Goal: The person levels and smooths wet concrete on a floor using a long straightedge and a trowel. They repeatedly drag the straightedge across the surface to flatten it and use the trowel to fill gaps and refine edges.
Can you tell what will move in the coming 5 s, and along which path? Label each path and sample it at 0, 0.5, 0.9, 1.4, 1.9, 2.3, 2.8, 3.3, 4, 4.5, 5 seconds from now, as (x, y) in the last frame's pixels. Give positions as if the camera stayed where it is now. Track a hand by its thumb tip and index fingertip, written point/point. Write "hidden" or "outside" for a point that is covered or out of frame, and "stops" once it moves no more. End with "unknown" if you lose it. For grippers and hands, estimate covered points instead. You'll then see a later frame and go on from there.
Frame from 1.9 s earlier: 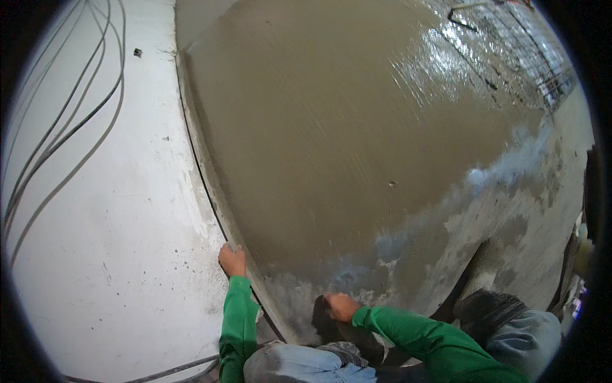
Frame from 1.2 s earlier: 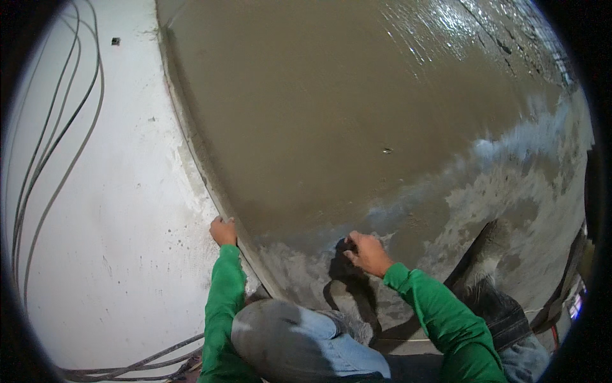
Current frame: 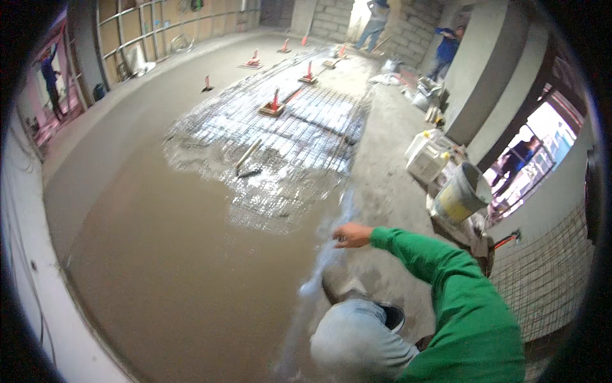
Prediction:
long metal straightedge: (91, 324) (120, 354) (121, 351) (120, 345) (117, 341) (122, 348) (120, 346) (121, 346) outside outside outside
trowel with pale handle: (245, 163) (245, 163) (245, 163) (247, 176) (257, 180) (261, 162) (275, 168) (282, 185) (289, 182) (289, 182) (292, 194)
right hand: (335, 249)/(336, 239) (266, 173)/(266, 175) (250, 157)/(244, 151) (257, 178)/(260, 174) (280, 183)/(271, 178) (287, 174)/(281, 168) (293, 173)/(294, 172) (294, 185)/(292, 185) (307, 180)/(309, 184) (309, 174)/(311, 177) (312, 186)/(316, 189)

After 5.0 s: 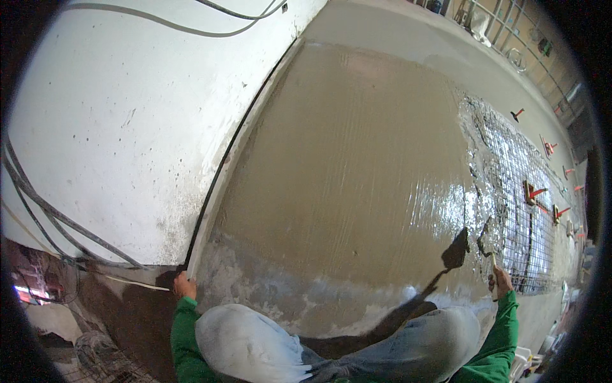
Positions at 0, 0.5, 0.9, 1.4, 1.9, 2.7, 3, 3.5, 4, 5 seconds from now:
long metal straightedge: (232, 153) (185, 143) (194, 138) (184, 146) (185, 163) (188, 152) (197, 137) (244, 92) (272, 79) (193, 134)
trowel with pale handle: (489, 249) (489, 244) (483, 244) (472, 212) (284, 89) (237, 149) (274, 132) (495, 209) (503, 244) (459, 189)
left hand: (193, 279)/(184, 273) (116, 264)/(108, 256) (118, 263)/(111, 254) (113, 263)/(107, 257) (118, 277)/(115, 271) (121, 273)/(114, 267) (117, 271)/(117, 274) (164, 232)/(155, 233) (176, 221)/(167, 220) (113, 264)/(113, 263)
right hand: (497, 265)/(493, 270) (498, 256)/(493, 259) (487, 256)/(484, 260) (486, 233)/(483, 238) (323, 100)/(328, 110) (233, 175)/(242, 168) (297, 148)/(299, 152) (486, 237)/(485, 234) (495, 268)/(494, 264) (476, 211)/(474, 213)

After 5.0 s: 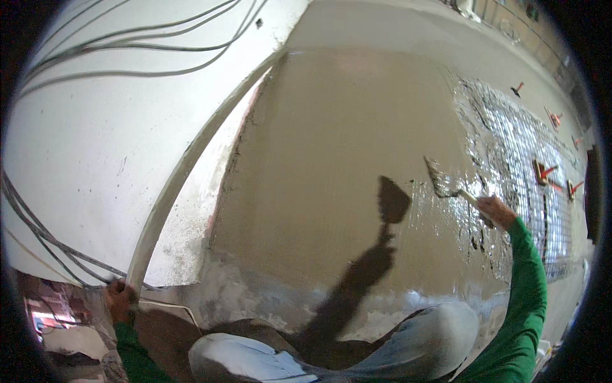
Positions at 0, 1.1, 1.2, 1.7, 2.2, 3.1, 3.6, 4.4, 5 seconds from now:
long metal straightedge: (186, 165) (193, 178) (192, 179) (182, 179) (211, 184) (230, 172) (236, 191) (227, 197) (223, 199)
trowel with pale handle: (449, 189) (234, 137) (234, 145) (231, 188) (472, 204) (474, 251) stops
left hand: (129, 287)/(129, 286) (139, 304)/(137, 301) (139, 302)/(135, 296) (136, 293)/(130, 287) (180, 301)/(170, 297) (207, 302)/(198, 298) (228, 304)/(220, 300) (230, 309)/(221, 308) (219, 309)/(210, 303)
right hand: (477, 206)/(476, 208) (245, 155)/(254, 150) (239, 169)/(247, 165) (250, 207)/(254, 197) (479, 230)/(478, 223) (486, 228)/(489, 217) (257, 237)/(262, 222) (222, 239)/(236, 230) (217, 239)/(229, 232)

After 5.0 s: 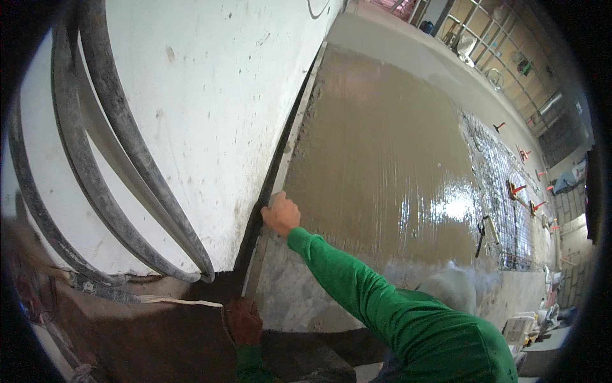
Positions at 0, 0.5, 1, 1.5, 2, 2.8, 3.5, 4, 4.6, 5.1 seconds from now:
long metal straightedge: (286, 161) (288, 161) (278, 164) (276, 163) (285, 153) (294, 163) (316, 169) (285, 160) (284, 157) (294, 164)
left hand: (256, 305)/(240, 299) (257, 302)/(244, 299) (249, 299)/(235, 296) (240, 300)/(227, 295) (244, 294)/(231, 290) (265, 301)/(252, 297) (278, 312)/(266, 306) (252, 309)/(241, 306) (246, 299)/(231, 294) (267, 313)/(257, 311)
right hand: (265, 210)/(281, 203) (268, 206)/(285, 199) (260, 202)/(277, 194) (257, 206)/(277, 192) (260, 203)/(280, 188) (275, 207)/(294, 194) (293, 219)/(310, 205) (263, 208)/(284, 192) (259, 212)/(279, 197) (276, 216)/(295, 200)

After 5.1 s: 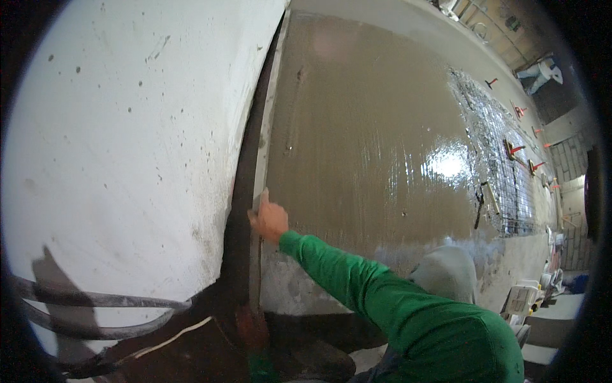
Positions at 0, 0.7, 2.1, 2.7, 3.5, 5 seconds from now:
long metal straightedge: (263, 153) (285, 149) (276, 143) (284, 152) (303, 166) (329, 165)
left hand: (261, 311)/(252, 309) (283, 308)/(267, 306) (271, 269)/(246, 262) (282, 262)/(269, 263) (314, 266)/(301, 266) (339, 246)/(325, 236)
right hand: (252, 214)/(269, 193) (275, 209)/(292, 189) (289, 334)/(289, 323) (276, 328)/(283, 307) (306, 328)/(318, 308) (327, 328)/(340, 310)

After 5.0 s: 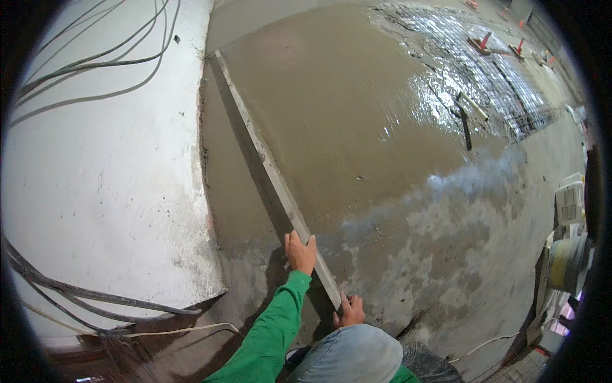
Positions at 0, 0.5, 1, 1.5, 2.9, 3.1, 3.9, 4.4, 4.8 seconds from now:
long metal straightedge: (271, 170) (275, 169) (267, 166) (234, 171) (236, 175) (239, 176) (249, 175) (260, 172) (274, 170)
left hand: (312, 234)/(297, 230) (315, 231)/(300, 228) (308, 237)/(293, 232) (275, 236)/(261, 232) (266, 245)/(253, 239) (270, 244)/(256, 237) (279, 244)/(266, 238) (290, 238)/(277, 234) (305, 235)/(293, 233)
right hand: (336, 314)/(342, 293) (338, 311)/(345, 289) (331, 317)/(337, 296) (305, 313)/(310, 292) (283, 320)/(292, 298) (287, 322)/(295, 300) (297, 321)/(306, 299) (308, 318)/(316, 295) (323, 317)/(331, 294)

